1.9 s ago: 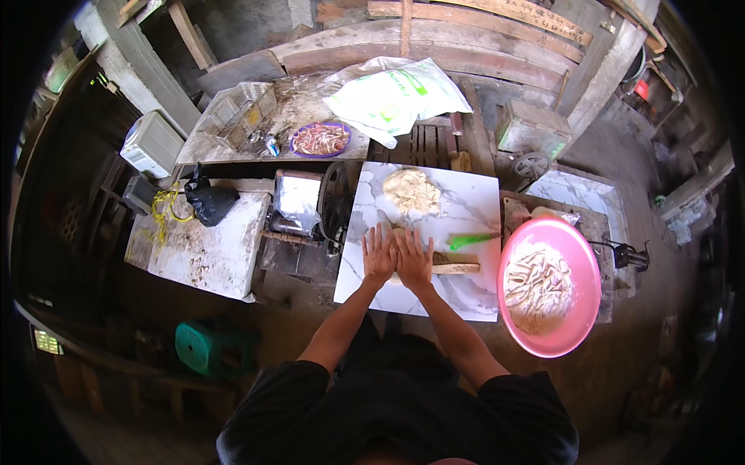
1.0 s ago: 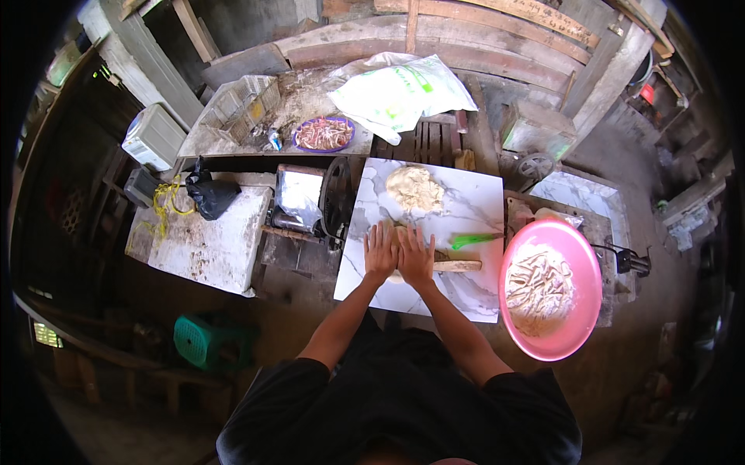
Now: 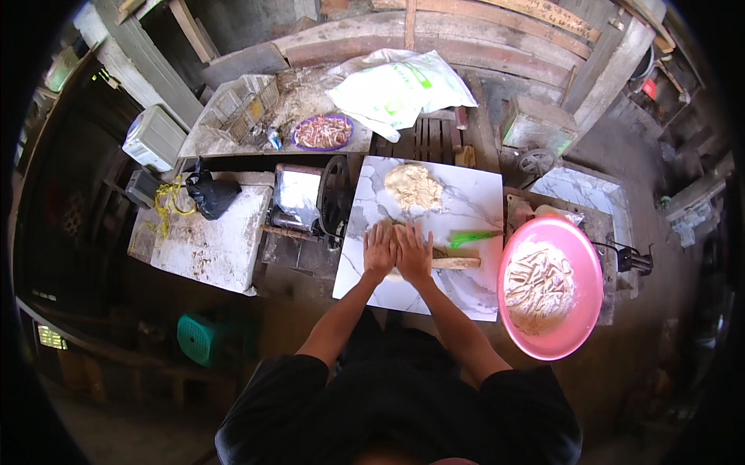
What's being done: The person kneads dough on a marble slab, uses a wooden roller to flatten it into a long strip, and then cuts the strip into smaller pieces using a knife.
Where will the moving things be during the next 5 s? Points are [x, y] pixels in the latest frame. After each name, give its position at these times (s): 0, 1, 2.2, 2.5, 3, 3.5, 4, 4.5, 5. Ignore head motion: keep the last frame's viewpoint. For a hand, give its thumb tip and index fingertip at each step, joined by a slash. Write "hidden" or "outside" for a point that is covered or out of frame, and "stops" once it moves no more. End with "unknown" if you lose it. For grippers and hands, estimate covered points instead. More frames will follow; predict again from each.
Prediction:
wooden rolling pin: [424, 263] [425, 262] [434, 267] [434, 274] [428, 270] [432, 269] [438, 278] [430, 266] [429, 294]
flattened dough piece: [396, 252] [398, 247] [405, 248] [404, 252] [398, 253] [400, 265] [403, 284] [396, 281] [396, 281]
left hand: [395, 247]/[389, 229] [395, 252]/[391, 234] [403, 259]/[395, 235] [402, 268]/[394, 244] [397, 260]/[389, 235] [399, 246]/[391, 223] [407, 229]/[401, 206] [394, 234]/[388, 215] [403, 254]/[404, 235]
right hand: [398, 251]/[399, 232] [398, 257]/[399, 239] [407, 263]/[409, 244] [407, 271]/[409, 252] [402, 260]/[406, 241] [407, 249]/[412, 227] [422, 237]/[429, 217] [409, 253]/[416, 237] [407, 293]/[413, 276]

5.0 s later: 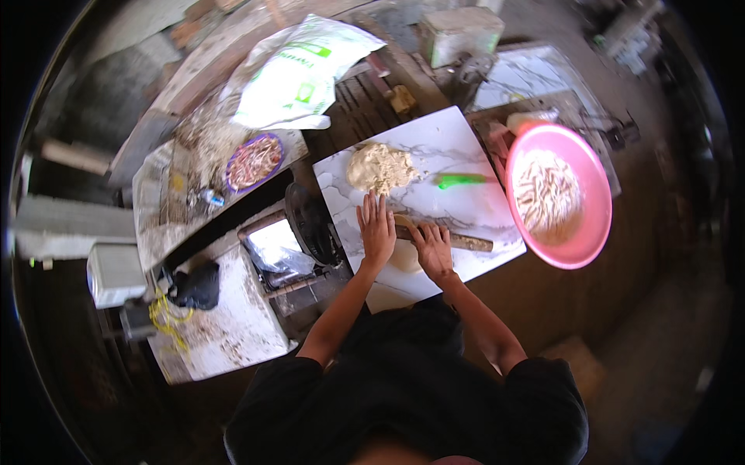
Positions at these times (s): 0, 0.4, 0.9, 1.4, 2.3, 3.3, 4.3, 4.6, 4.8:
wooden rolling pin: [435, 237] [428, 281] [431, 266] [436, 267] [436, 268] [419, 274] [415, 270] [429, 264] [417, 272]
flattened dough piece: [403, 244] [417, 247] [404, 234] [405, 239] [420, 240] [409, 248] [401, 248] stops
left hand: [391, 217]/[381, 199] [421, 229]/[426, 211] [444, 216]/[451, 195] [448, 213]/[455, 191] [437, 224]/[445, 205] [427, 229]/[438, 206] [416, 225]/[425, 203] [443, 206]/[447, 183] [423, 222]/[428, 198]
right hand: [416, 247]/[412, 230] [410, 269]/[421, 253] [428, 242]/[443, 232] [435, 240]/[449, 227] [419, 260]/[433, 250] [412, 254]/[429, 240] [401, 251]/[419, 234] [433, 231]/[449, 217] [408, 247]/[426, 231]

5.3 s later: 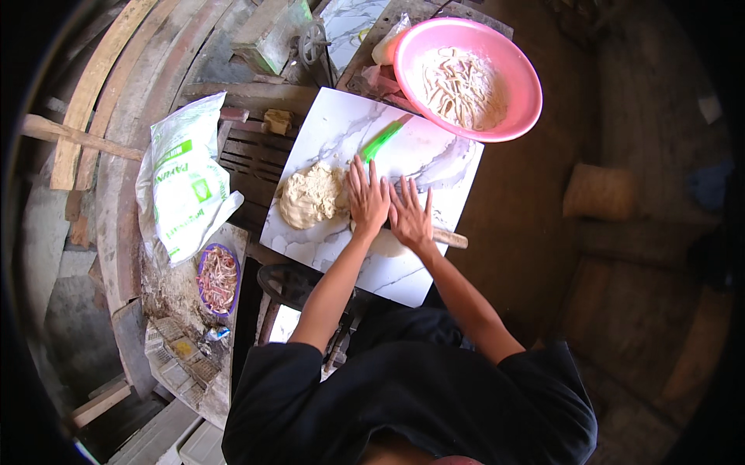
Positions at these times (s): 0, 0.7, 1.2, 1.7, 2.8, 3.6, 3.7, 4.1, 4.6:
wooden rolling pin: [412, 230] [410, 230] [408, 240] [408, 246] [409, 247] [406, 243] [407, 249] stops
flattened dough piece: [383, 236] [382, 230] [389, 229] stops
left hand: [383, 185]/[369, 165] [379, 178]/[368, 158] [379, 188]/[373, 167] [379, 197]/[377, 174] [387, 202]/[381, 181] [385, 197]/[381, 176] [381, 208]/[377, 187] [383, 205]/[379, 185] unknown
right hand: [391, 212]/[392, 188] [400, 227]/[403, 205] [399, 224]/[401, 205] [393, 215]/[393, 193] [392, 220]/[393, 198] [390, 214]/[391, 194] [387, 225]/[388, 204] stops

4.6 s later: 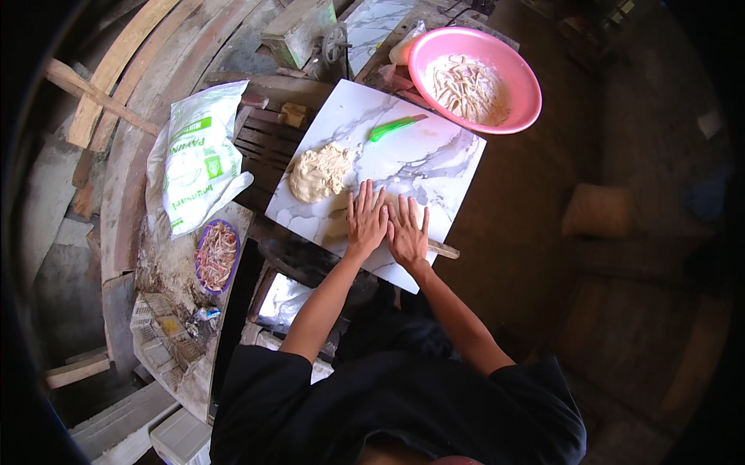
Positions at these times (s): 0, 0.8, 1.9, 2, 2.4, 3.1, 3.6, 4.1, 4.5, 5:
wooden rolling pin: [407, 238] [403, 209] [416, 189] [416, 184] [421, 187] [416, 176] stops
green-handled knife: [397, 126] [397, 126] [397, 126] [397, 126] [397, 126] [382, 136] [374, 191] [383, 197] [394, 206] [428, 216]
right hand: [389, 227]/[391, 207] [411, 209]/[413, 195] [403, 193]/[394, 171] [403, 189]/[393, 167] [382, 157]/[373, 145] [384, 202]/[367, 193] [394, 214]/[373, 196] [410, 205]/[394, 186] [418, 218]/[402, 201] [438, 232]/[422, 214]

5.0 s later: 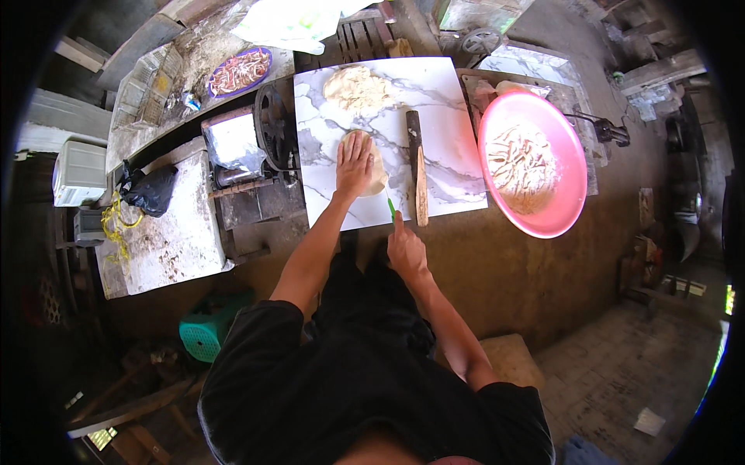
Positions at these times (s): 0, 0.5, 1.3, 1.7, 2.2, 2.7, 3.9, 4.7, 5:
green-handled knife: [390, 203] [401, 150] [409, 137] [428, 139] [406, 113] [372, 109] [366, 147] [376, 147] [360, 149]
thin dough trimming: hidden [381, 160] [400, 175] [404, 181] [404, 150] [373, 135] hidden hidden hidden
left hand: [370, 160]/[369, 140] [354, 187]/[350, 170] [378, 177]/[378, 163] [376, 185]/[378, 169] [379, 188]/[376, 175] [351, 198]/[347, 184] [365, 196]/[358, 177] [361, 192]/[356, 175] [359, 190]/[354, 174]
right hand: [394, 241]/[400, 217] [402, 189]/[396, 172] [397, 169]/[400, 165] [412, 168]/[416, 165] [395, 153]/[397, 147] [371, 139]/[371, 137] [398, 154]/[379, 145] [408, 152]/[389, 145] [390, 153]/[372, 147]

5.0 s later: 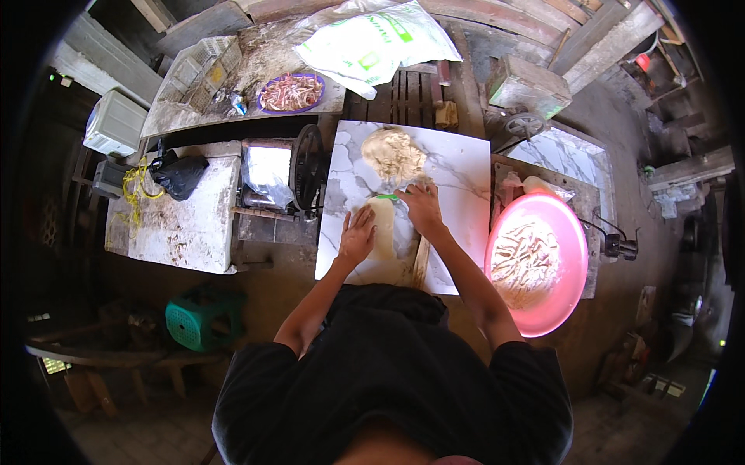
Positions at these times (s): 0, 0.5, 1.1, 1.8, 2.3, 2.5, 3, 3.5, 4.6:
green-handled knife: [385, 196] [407, 200] [392, 199] [426, 199] [411, 194] [409, 197] [415, 202] [395, 208] [396, 209]
thin dough trimming: hidden hidden [381, 199] [381, 199] [374, 196] [374, 202] [371, 186] hidden hidden
right hand: [413, 206]/[397, 196] [436, 213]/[421, 202] [420, 210]/[405, 199] [450, 216]/[439, 203] [429, 215]/[427, 205] [427, 219]/[426, 210] [422, 224]/[425, 214] [395, 231]/[403, 218] [389, 234]/[401, 222]

